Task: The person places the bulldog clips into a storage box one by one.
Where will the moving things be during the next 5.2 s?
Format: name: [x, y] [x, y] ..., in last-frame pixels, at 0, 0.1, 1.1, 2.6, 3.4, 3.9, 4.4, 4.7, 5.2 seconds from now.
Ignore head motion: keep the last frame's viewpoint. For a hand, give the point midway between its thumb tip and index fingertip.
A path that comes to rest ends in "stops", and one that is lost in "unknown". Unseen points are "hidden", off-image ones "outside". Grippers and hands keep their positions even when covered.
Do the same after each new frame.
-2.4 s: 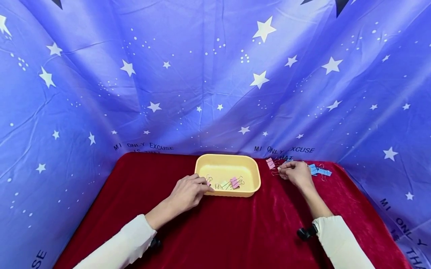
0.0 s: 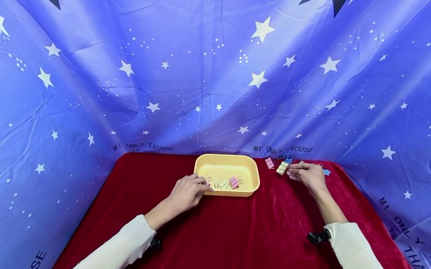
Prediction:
yellow bulldog clip: [282, 169] [279, 168] [251, 169] [240, 186] stops
right hand: [296, 170] [293, 169] [262, 168] [252, 172] [274, 168] [283, 167] [284, 156] stops

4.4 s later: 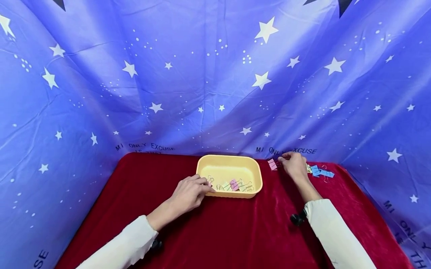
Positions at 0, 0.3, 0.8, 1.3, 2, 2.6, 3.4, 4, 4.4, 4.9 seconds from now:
pink bulldog clip: [272, 164] [272, 164] [272, 165] [269, 163] [254, 161] [244, 171] [244, 178] stops
right hand: [287, 157] [286, 157] [287, 160] [286, 157] [269, 155] [256, 163] [255, 164] [264, 163] [277, 161] [294, 160]

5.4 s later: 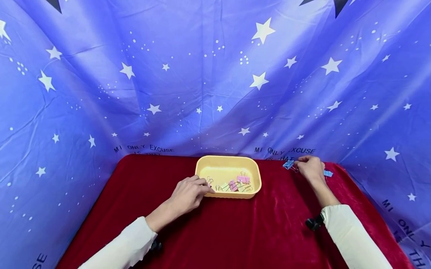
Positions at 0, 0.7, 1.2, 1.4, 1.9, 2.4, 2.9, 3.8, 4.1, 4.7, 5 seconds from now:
blue bulldog clip: [288, 164] [288, 165] [285, 162] [280, 161] [268, 158] [248, 160] [237, 166] [227, 176] stops
right hand: [303, 160] [302, 163] [300, 162] [296, 160] [283, 155] [263, 157] [249, 163] [241, 168] [248, 167] [273, 165] [298, 161]

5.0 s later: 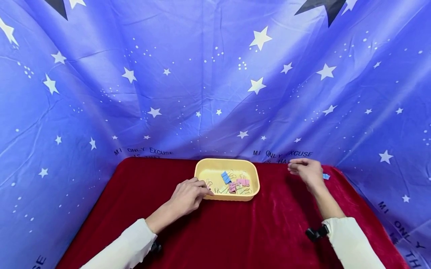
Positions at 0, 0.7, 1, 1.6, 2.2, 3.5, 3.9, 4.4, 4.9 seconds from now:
blue bulldog clip: [326, 176] [326, 176] [326, 176] [320, 176] [325, 175] [279, 160] [259, 160] [243, 165] [227, 175]
right hand: [295, 164] [344, 172] [341, 172] [337, 175] [342, 177] [295, 159] [274, 159] [256, 162] [240, 172]

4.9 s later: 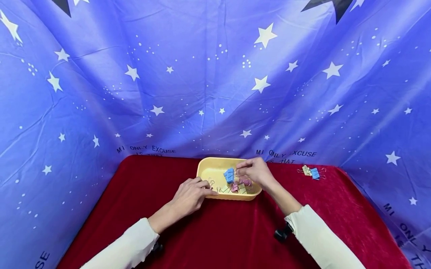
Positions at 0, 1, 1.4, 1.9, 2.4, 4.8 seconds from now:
blue bulldog clip: [230, 175] [223, 182] stops
blue bulldog clip: [315, 173] [315, 173] [315, 173] [315, 173] [315, 173] [288, 159]
right hand: [242, 171] [253, 172] [271, 169] [298, 169] [327, 168] [307, 159]

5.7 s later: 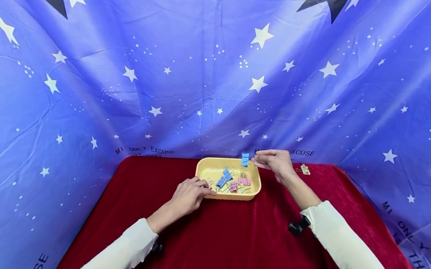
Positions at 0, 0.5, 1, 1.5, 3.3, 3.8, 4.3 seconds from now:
blue bulldog clip: [245, 160] [227, 166] [220, 175] [212, 179] stops
right hand: [261, 155] [241, 161] [234, 165] [243, 166] [310, 166] [313, 169] [313, 169]

